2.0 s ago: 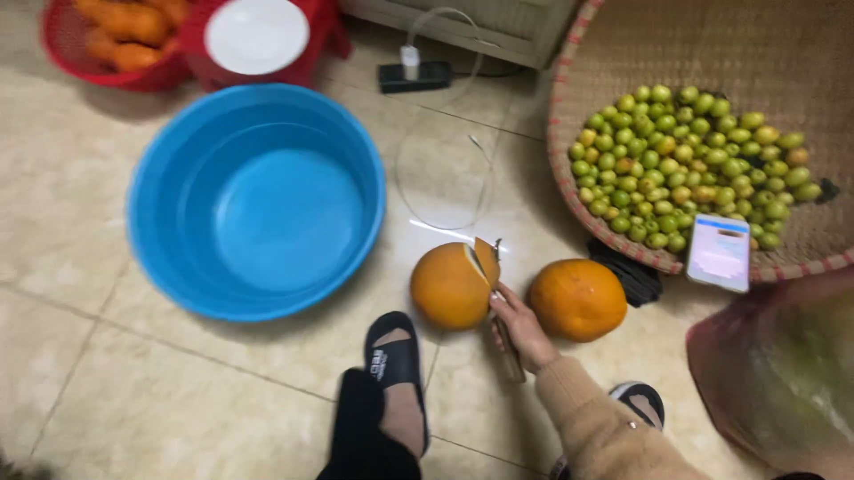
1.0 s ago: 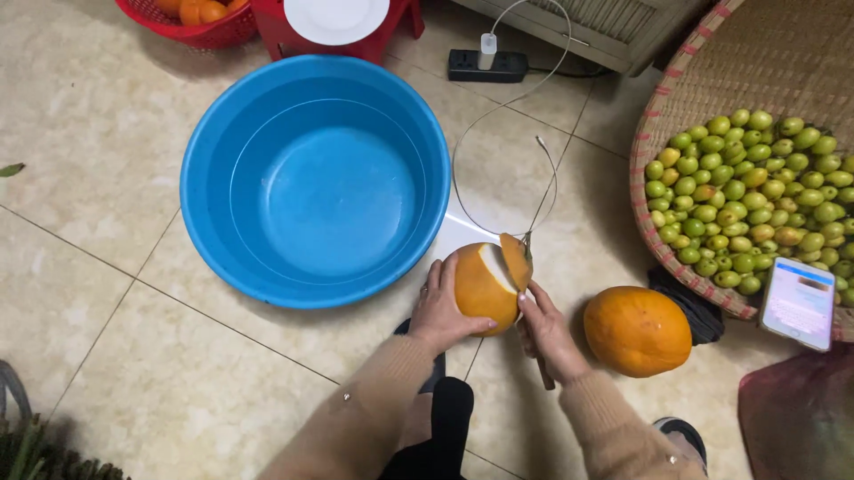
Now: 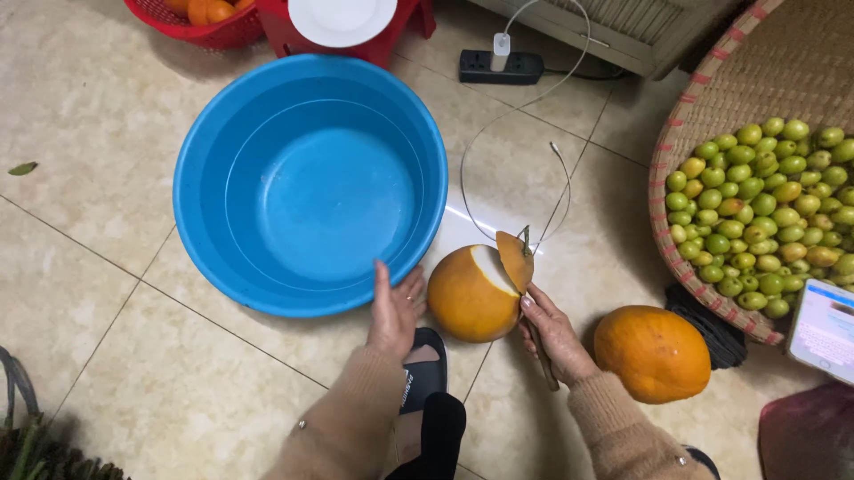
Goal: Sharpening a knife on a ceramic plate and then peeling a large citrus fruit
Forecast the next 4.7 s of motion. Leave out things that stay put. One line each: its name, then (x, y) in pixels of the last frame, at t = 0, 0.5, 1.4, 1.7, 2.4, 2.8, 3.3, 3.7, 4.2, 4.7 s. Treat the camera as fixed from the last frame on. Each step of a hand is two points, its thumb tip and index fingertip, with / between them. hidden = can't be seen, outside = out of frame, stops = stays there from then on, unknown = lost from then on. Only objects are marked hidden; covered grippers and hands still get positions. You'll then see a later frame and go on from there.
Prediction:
large orange pomelo: (474, 293) (470, 292) (459, 311) (449, 315) (454, 329) (444, 323) (439, 326) (433, 325) (448, 328) (443, 333)
knife with dark blade and wooden handle: (530, 320) (524, 318) (504, 325) (496, 316) (516, 343) (490, 344) (485, 345) (483, 339) (507, 338) (494, 361)
blue plastic basin: (311, 185) (273, 181) stops
left hand: (371, 252)/(415, 261) (473, 324)/(430, 273) (467, 341)/(428, 275) (449, 343)/(421, 275) (444, 341)/(433, 282) (463, 353)/(425, 286) (454, 355)/(416, 293) (437, 357)/(401, 292) (442, 344)/(416, 289) (465, 371)/(423, 330)
right hand: (525, 298)/(524, 281) (519, 298)/(521, 283) (508, 339)/(507, 312) (493, 315)/(489, 295) (509, 328)/(500, 315) (486, 340)/(484, 311) (480, 331)/(483, 310) (477, 319)/(471, 308) (502, 320)/(497, 302) (492, 373)/(500, 335)

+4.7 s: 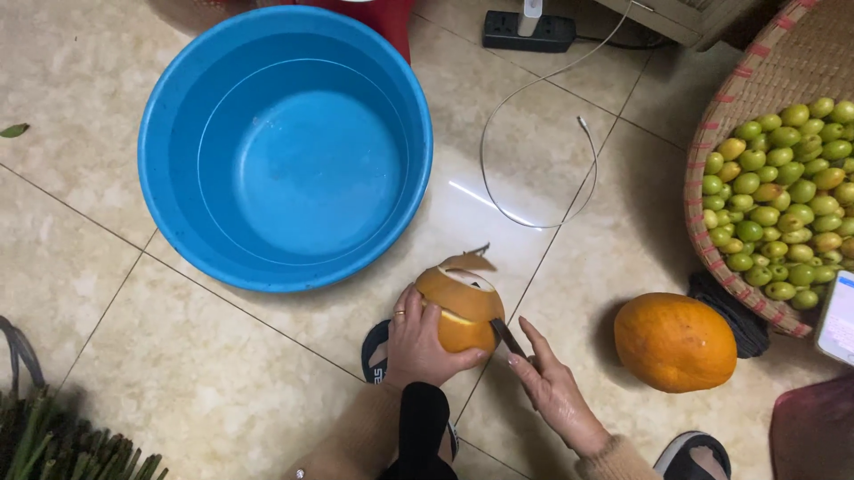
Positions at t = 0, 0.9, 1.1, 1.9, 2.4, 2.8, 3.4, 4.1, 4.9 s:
large orange pomelo: (459, 313) (439, 312) (461, 319) (471, 315) (470, 315) (470, 313) (474, 314) (459, 305) (453, 308)
knife with dark blade and wooden handle: (512, 344) (492, 317) (514, 327) (529, 329) (526, 321) (527, 320) (529, 322) (513, 308) (507, 304)
left hand: (480, 353)/(439, 309) (431, 343)/(414, 287) (451, 338)/(441, 277) (498, 345)/(473, 287) (475, 350)/(458, 296) (461, 344)/(450, 289) (475, 338)/(469, 281) (504, 349)/(462, 272) (470, 352)/(447, 279)
right hand: (511, 357)/(518, 318) (484, 301)/(477, 283) (513, 315)/(503, 293) (519, 334)/(524, 297) (525, 324)/(524, 296) (529, 321)/(524, 293) (522, 315)/(521, 292) (499, 313)/(499, 280) (506, 308)/(498, 286)

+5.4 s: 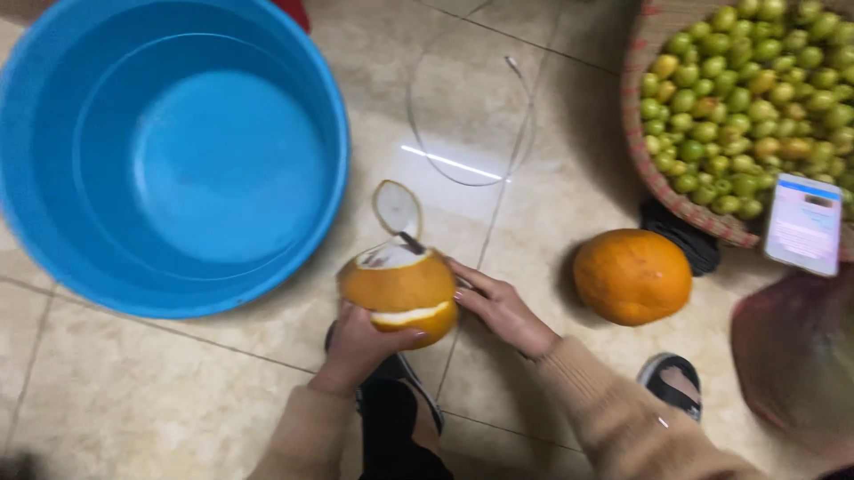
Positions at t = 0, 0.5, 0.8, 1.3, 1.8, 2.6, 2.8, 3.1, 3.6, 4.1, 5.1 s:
knife with dark blade and wooden handle: (462, 281) (484, 312) (474, 286) (456, 271) (464, 292) (465, 283) (470, 288) (456, 277) (460, 282) (467, 272) (467, 276)
left hand: (428, 336)/(395, 282) (458, 321)/(398, 265) (456, 342)/(403, 272) (420, 338)/(381, 273) (470, 328)/(406, 260) (449, 345)/(398, 266) (434, 351)/(384, 267) (428, 357)/(376, 267) (465, 321)/(412, 251) (455, 320)/(404, 251) (449, 340)/(410, 262)
right hand: (453, 295)/(443, 262) (480, 328)/(481, 281) (473, 308)/(472, 267) (452, 271)/(442, 249) (454, 303)/(448, 264) (460, 296)/(455, 261) (471, 302)/(465, 266) (448, 278)/(434, 252) (450, 301)/(449, 260) (459, 285)/(456, 243) (464, 287)/(458, 252)

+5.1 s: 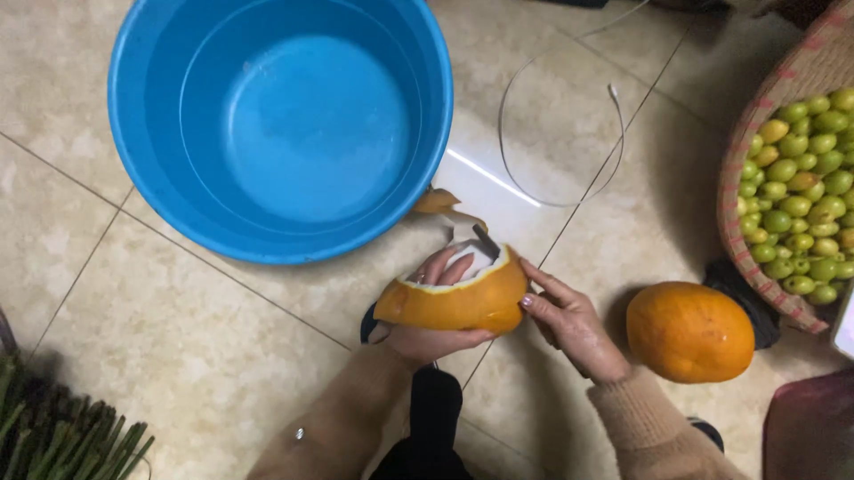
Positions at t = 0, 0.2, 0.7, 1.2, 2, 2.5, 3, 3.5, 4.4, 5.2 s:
large orange pomelo: (471, 288) (473, 288) (468, 296) (470, 297) (481, 287) (483, 297) (484, 297) (482, 299) (489, 283) (485, 291)
knife with dark blade and wooden handle: (527, 289) (531, 300) (528, 298) (528, 294) (543, 291) (542, 314) (542, 331) (546, 315) (549, 312) (538, 287)
left hand: (493, 348)/(474, 261) (526, 327)/(485, 265) (502, 340)/(476, 270) (499, 349)/(472, 275) (495, 348)/(477, 274) (450, 310)/(448, 271) (493, 305)/(469, 248) (480, 308)/(469, 250) (496, 292)/(477, 234) (489, 314)/(479, 242)
right hand: (522, 299)/(522, 264) (520, 314)/(525, 268) (513, 306)/(520, 264) (524, 302)/(522, 269) (525, 301)/(533, 255) (532, 333)/(534, 284) (535, 349)/(544, 295) (540, 334)/(541, 280) (541, 331)/(553, 280) (528, 293)/(522, 258)

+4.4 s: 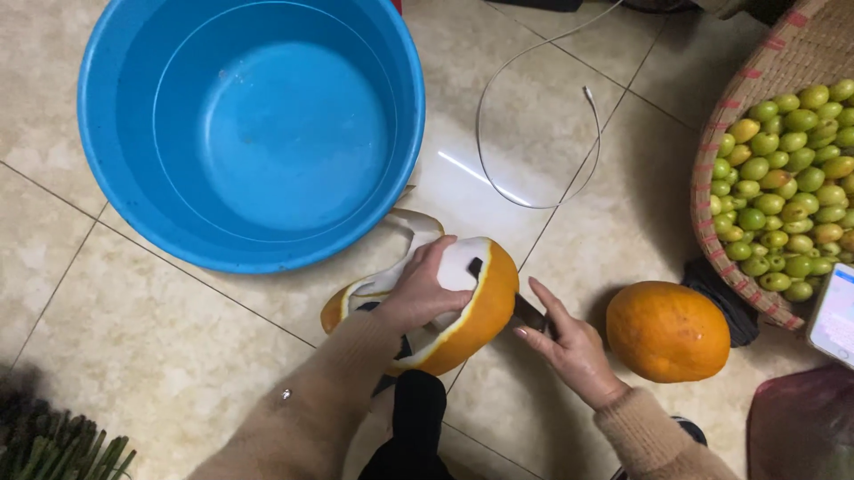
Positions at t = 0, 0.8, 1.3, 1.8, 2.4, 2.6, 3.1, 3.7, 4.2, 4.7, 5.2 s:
knife with dark blade and wooden handle: (528, 313) (517, 289) (535, 309) (531, 299) (529, 293) (531, 302) (529, 296) (527, 289) (525, 290) (524, 285) (518, 289)
left hand: (473, 295)/(455, 238) (467, 317)/(457, 246) (483, 305)/(464, 236) (475, 314)/(463, 245) (484, 304)/(463, 229) (491, 296)/(469, 228) (487, 309)/(467, 239) (485, 303)/(466, 226) (484, 305)/(462, 236) (475, 314)/(459, 239) (478, 292)/(459, 224)
right hand: (520, 333)/(532, 281) (507, 296)/(501, 260) (528, 329)/(537, 280) (523, 318)/(525, 273) (516, 311)/(516, 263) (516, 322)/(518, 268) (521, 313)/(520, 268) (511, 314)/(512, 268) (514, 305)/(517, 259) (511, 289)/(505, 253) (503, 306)/(505, 251)

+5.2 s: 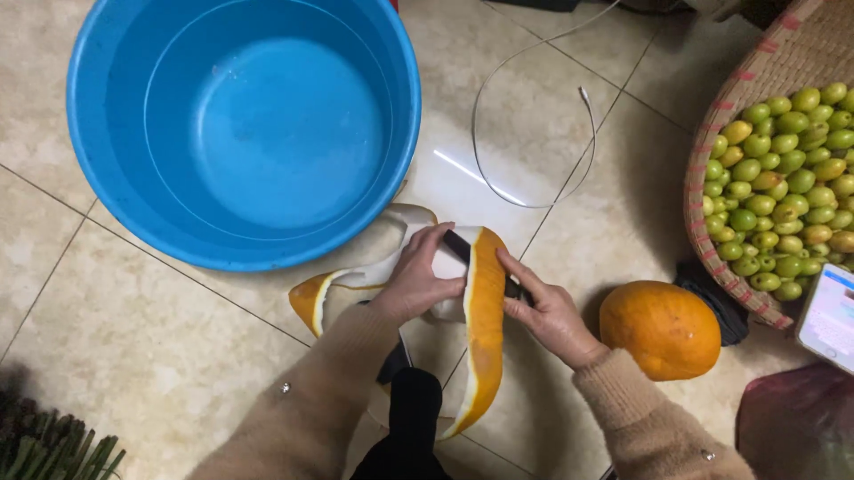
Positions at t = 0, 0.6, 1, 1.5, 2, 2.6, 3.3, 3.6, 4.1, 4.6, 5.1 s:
large orange pomelo: (462, 272) (466, 280) (467, 285) (460, 292) (466, 269) (466, 272) (471, 289) (454, 279) (459, 289) (452, 300) (444, 285)
knife with dark blade and wooden handle: (512, 288) (526, 292) (526, 290) (517, 285) (524, 289) (528, 290) (529, 291) (515, 283) (520, 308) (526, 307) (493, 294)
left hand: (473, 290)/(455, 223) (482, 302)/(459, 236) (477, 312)/(461, 243) (470, 283)/(426, 234) (482, 293)/(455, 218) (476, 300)/(453, 227) (473, 331)/(452, 259) (461, 299)/(425, 234) (472, 313)/(443, 245) (465, 335)/(440, 266) (459, 295)/(429, 241)
right hand: (498, 305)/(500, 250) (518, 310)/(524, 265) (515, 302)/(513, 263) (503, 295)/(499, 259) (512, 302)/(511, 251) (521, 309)/(526, 265) (513, 285)/(505, 261) (508, 292)/(503, 252) (511, 324)/(513, 270) (517, 308)/(505, 275) (488, 314)/(483, 266)

